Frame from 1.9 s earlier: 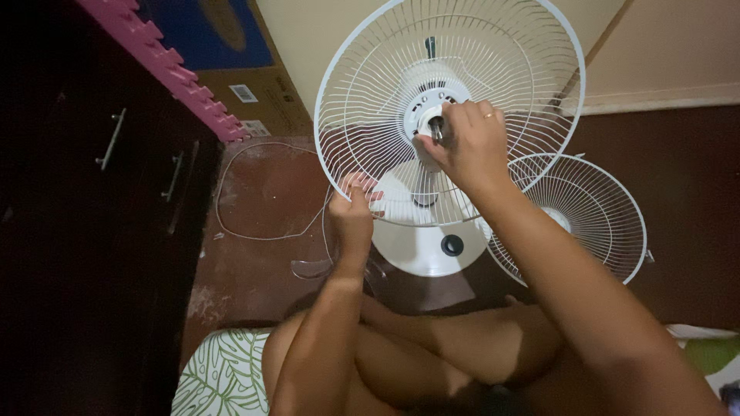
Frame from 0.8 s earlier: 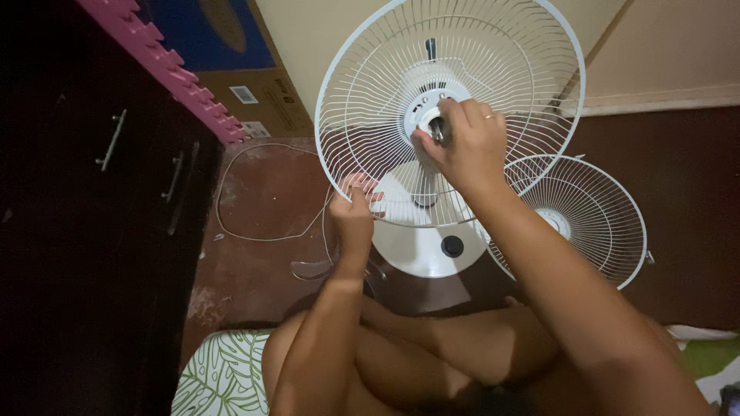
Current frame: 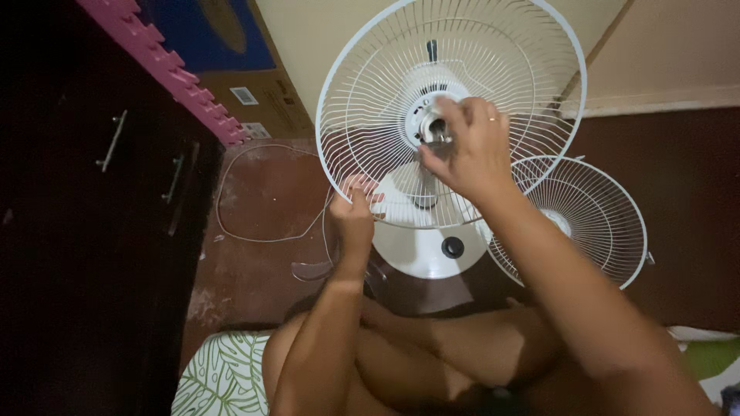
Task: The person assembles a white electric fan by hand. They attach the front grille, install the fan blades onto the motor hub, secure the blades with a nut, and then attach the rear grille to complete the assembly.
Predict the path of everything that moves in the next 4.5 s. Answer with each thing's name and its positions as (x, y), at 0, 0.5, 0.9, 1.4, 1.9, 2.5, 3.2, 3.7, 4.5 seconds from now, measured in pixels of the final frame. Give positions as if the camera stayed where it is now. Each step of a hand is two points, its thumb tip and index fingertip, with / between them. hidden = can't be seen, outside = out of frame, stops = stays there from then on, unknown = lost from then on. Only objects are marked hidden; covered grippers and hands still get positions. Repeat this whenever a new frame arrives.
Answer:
right hand: (420, 150)/(437, 98) (415, 140)/(452, 122) (424, 153)/(431, 110) (412, 136)/(454, 115) (437, 145)/(432, 118) (430, 155)/(426, 109) (420, 150)/(465, 124) (424, 140)/(456, 125) (415, 141)/(456, 121)

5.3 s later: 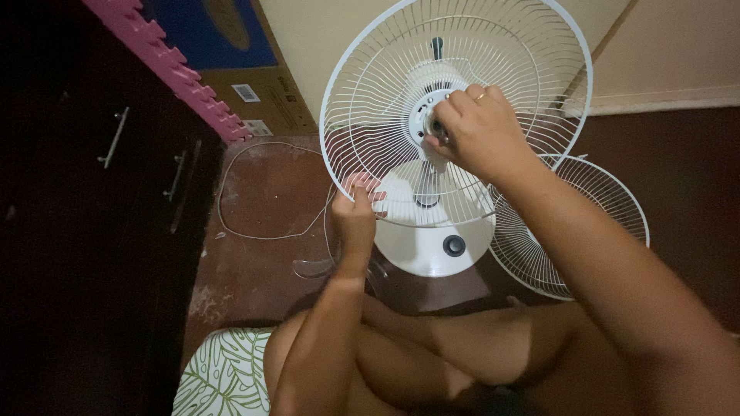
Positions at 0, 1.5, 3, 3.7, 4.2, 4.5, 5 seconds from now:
right hand: (428, 143)/(444, 119) (437, 150)/(427, 121) (419, 143)/(461, 110) (423, 143)/(455, 136) (434, 150)/(455, 120) (423, 139)/(455, 132) (440, 153)/(433, 118)

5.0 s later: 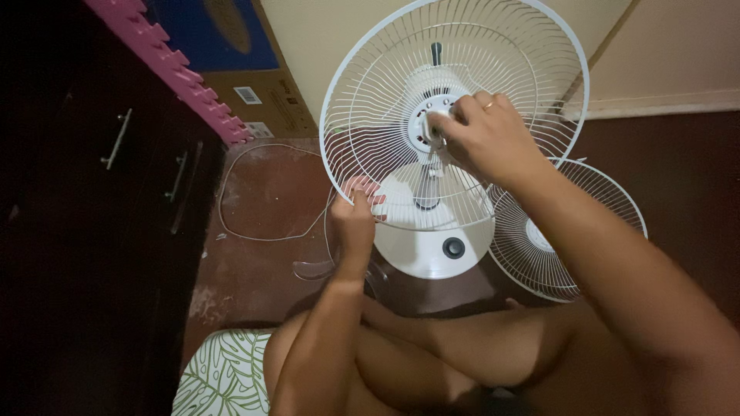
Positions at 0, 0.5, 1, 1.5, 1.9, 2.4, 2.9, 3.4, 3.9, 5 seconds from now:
right hand: (441, 153)/(434, 118) (426, 152)/(453, 110) (429, 148)/(449, 126) (438, 155)/(428, 118) (432, 147)/(457, 124) (447, 154)/(444, 117) (437, 153)/(462, 134) (431, 150)/(457, 110) (429, 146)/(461, 129) (424, 151)/(458, 139)

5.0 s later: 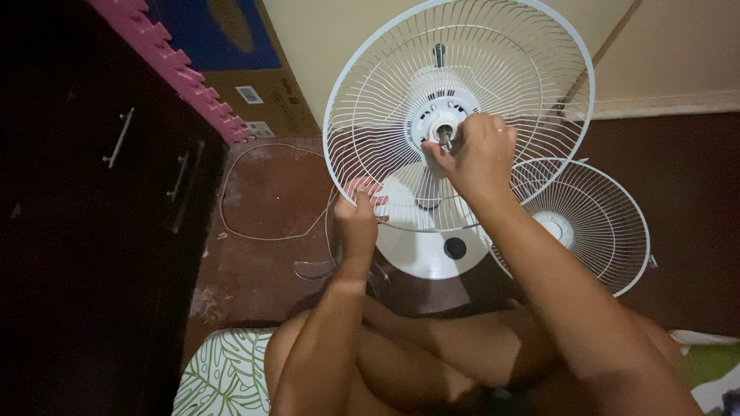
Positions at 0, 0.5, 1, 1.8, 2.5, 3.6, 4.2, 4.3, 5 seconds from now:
clear plastic fan blade: (330, 272) (330, 272) (330, 272) (330, 272) (330, 272) (330, 272) (359, 264) (362, 262) (311, 217)
left hand: (362, 186)/(371, 180) (361, 187)/(370, 179) (361, 186)/(371, 177) (362, 185)/(372, 178) (361, 187)/(371, 180) (346, 245)/(340, 247) (346, 245)/(344, 246) (351, 247)/(342, 246) (309, 222)/(267, 212)
right hand: (425, 152)/(458, 139) (450, 149)/(444, 119) (430, 142)/(458, 123) (518, 152)/(537, 134) (539, 167)/(536, 166) (536, 166)/(534, 167) (536, 164)/(533, 167) (537, 164)/(533, 165) (528, 165)/(526, 167)

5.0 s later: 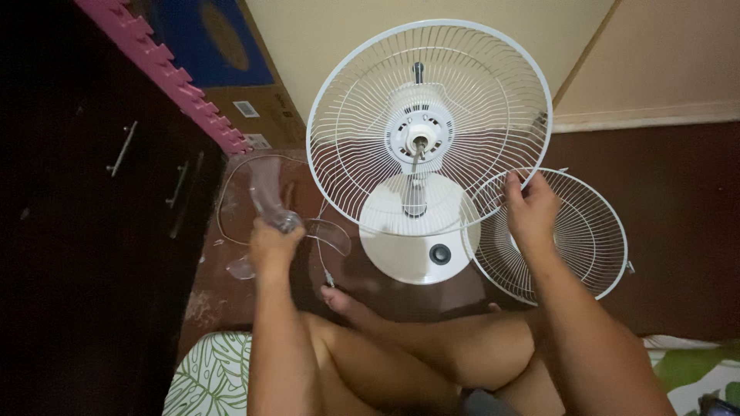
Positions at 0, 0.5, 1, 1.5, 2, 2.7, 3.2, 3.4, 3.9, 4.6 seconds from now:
clear plastic fan blade: (284, 225) (247, 248) (367, 240) (413, 232) (426, 240) (428, 232) (426, 226) (426, 226) (416, 230) (408, 211)
left hand: (303, 232)/(262, 223) (283, 250)/(229, 238) (403, 259)/(360, 210) (433, 254)/(407, 202) (445, 269)/(420, 211) (456, 256)/(422, 198) (450, 254)/(418, 192) (450, 254)/(419, 191) (421, 233)/(418, 215) (418, 223)/(420, 205)
right hand: (510, 176)/(509, 177) (512, 176)/(513, 174) (442, 220)/(441, 197) (423, 235)/(419, 216) (435, 245)/(434, 237) (449, 236)/(440, 221) (449, 232)/(444, 215) (447, 232)/(443, 211) (453, 235)/(456, 196) (453, 233)/(452, 227)

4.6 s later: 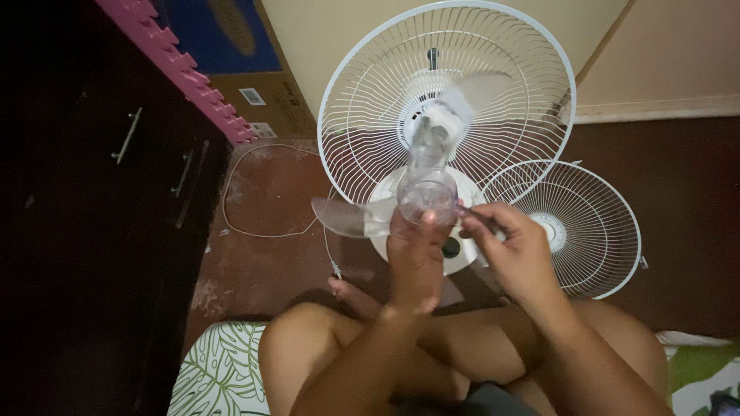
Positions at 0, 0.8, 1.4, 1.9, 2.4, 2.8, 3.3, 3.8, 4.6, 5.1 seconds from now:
clear plastic fan blade: (428, 198) (440, 219) (441, 222) (446, 182) (406, 218) (437, 227) (453, 177) (441, 153) (443, 145) (442, 138)
left hand: (430, 212)/(432, 193) (372, 219)/(392, 213) (418, 253)/(419, 231) (405, 221)/(409, 214) (407, 229)/(399, 206) (424, 248)/(423, 196) (318, 189)/(279, 159) (372, 202)/(357, 179) (372, 196)/(367, 175) (370, 197)/(364, 175)
right hand: (465, 223)/(463, 217) (491, 225)/(486, 216) (494, 226)/(486, 217) (478, 221)/(472, 213) (455, 261)/(471, 255) (436, 247)/(441, 216) (459, 188)/(462, 161) (451, 165)/(452, 141) (452, 154)/(457, 130) (450, 148)/(458, 125)

